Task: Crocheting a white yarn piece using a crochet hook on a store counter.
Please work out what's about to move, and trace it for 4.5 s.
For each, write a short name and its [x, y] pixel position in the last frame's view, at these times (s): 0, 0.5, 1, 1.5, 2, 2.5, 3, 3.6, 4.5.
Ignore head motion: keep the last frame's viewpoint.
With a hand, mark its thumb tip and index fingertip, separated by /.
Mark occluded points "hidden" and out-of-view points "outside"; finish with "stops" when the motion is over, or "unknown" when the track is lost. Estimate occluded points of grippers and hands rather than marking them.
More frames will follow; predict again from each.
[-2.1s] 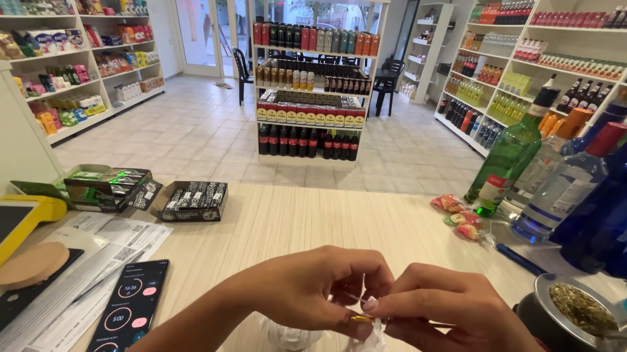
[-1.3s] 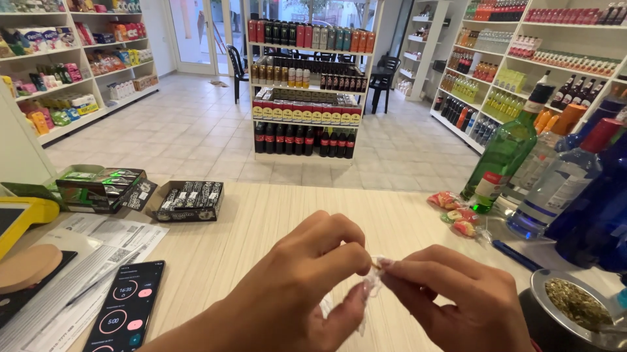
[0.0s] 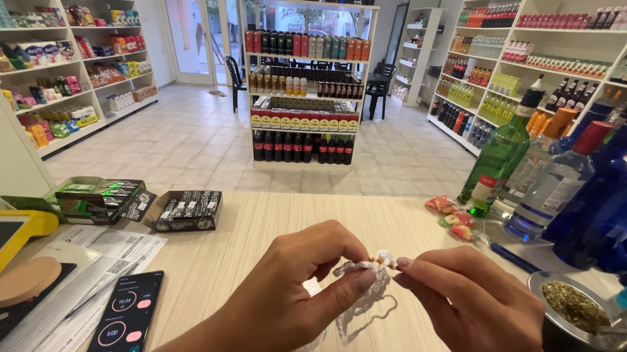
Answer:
gold crochet hook: [384, 262] [398, 273] [379, 284] [373, 274] [378, 272] [388, 268] [392, 271] [391, 264] [391, 264]
white crocheted piece: [364, 288] [361, 293] [363, 288] [352, 284] [354, 280] [363, 277] [342, 247] [339, 247] [335, 247]
left hand: [368, 276]/[365, 273] [366, 270]/[363, 272] [371, 281]/[368, 278] [381, 281]/[371, 265] [379, 272]/[372, 255] [382, 276]/[385, 255] [375, 257]/[373, 244] [370, 262]/[368, 245] [378, 248]/[371, 243]
right hand: [395, 276]/[399, 260] [425, 277]/[408, 274] [415, 283]/[383, 269] [390, 280]/[379, 258] [395, 280]/[384, 261] [405, 275]/[392, 263] [403, 275]/[386, 251] [404, 268]/[385, 253] [402, 272]/[381, 254]

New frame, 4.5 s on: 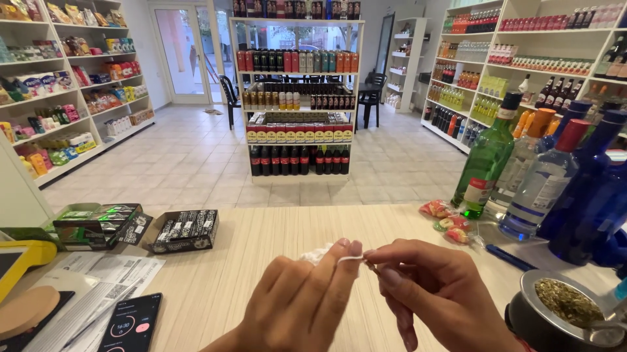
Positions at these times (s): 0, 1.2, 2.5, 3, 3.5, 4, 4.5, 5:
gold crochet hook: [375, 270] [359, 274] [386, 278] [384, 292] [367, 275] [367, 265] stops
white crocheted piece: [317, 256] [342, 284] [334, 291] [336, 301] [341, 291] [350, 285] [346, 286] [346, 290]
left hand: [360, 254]/[351, 250] [369, 284]/[369, 279] [359, 299]/[357, 297] [361, 319]/[360, 311] [366, 291]/[361, 283] [359, 282]/[356, 274] [355, 282]/[357, 272] [366, 291]/[364, 275]
right hand: [386, 277]/[365, 260] [392, 279]/[369, 265] [398, 274]/[391, 270] [413, 276]/[388, 279] [377, 281]/[374, 282] [370, 275]/[371, 277] [367, 283]/[364, 282] [369, 287]/[370, 289]

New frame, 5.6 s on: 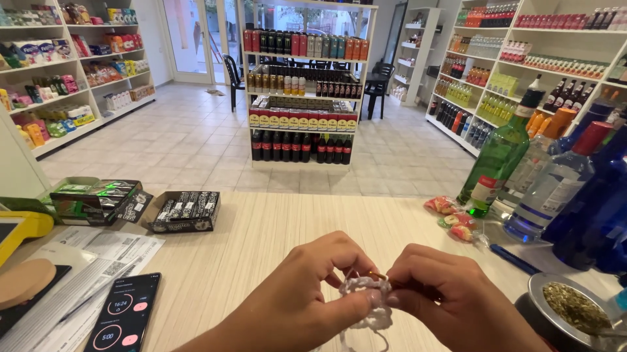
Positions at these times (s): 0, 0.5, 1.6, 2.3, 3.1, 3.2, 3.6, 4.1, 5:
gold crochet hook: [381, 277] [378, 288] [369, 291] [367, 293] [366, 297] stops
white crocheted piece: [368, 298] [363, 312] [358, 312] [359, 313] [358, 322] stops
left hand: [379, 297]/[372, 293] [370, 302]/[367, 297] [369, 309]/[363, 305] [364, 307]/[355, 283] [366, 311]/[364, 309] [364, 311]/[364, 308] [366, 312]/[368, 297] [367, 315]/[362, 307] [364, 314]/[369, 295]
right hand: [385, 293]/[389, 297] [381, 305]/[391, 312] [375, 305]/[384, 309] [373, 308]/[383, 311] stops

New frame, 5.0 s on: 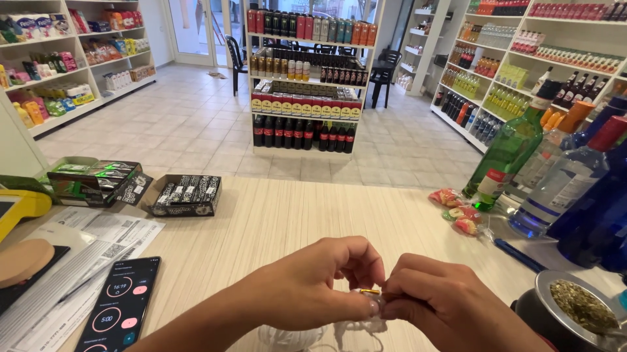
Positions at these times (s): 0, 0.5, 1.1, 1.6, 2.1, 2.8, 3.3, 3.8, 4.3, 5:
gold crochet hook: [373, 291] [372, 288] [375, 287] [381, 295] [387, 292] [389, 287] [386, 287] [392, 261] [387, 260] [454, 317]
white crocheted piece: [362, 315] [361, 309] [364, 309] [369, 322] [371, 321] [371, 310] [381, 303] [383, 285] [382, 278] [434, 351]
left hand: [372, 308]/[377, 288] [364, 295]/[366, 291] [364, 300]/[363, 284] [364, 346]/[353, 320] [352, 327]/[348, 303] [332, 254]/[339, 257] [375, 278]/[381, 266] [389, 278]/[395, 253] [386, 266]/[390, 249] outside
right hand: [382, 305]/[391, 308] [379, 303]/[385, 303] [382, 302]/[389, 304] [384, 310]/[395, 313] [390, 307]/[403, 312] [393, 299]/[401, 307] [390, 303]/[398, 304] [401, 283]/[397, 295] [393, 269]/[382, 266] [465, 323]/[455, 322]

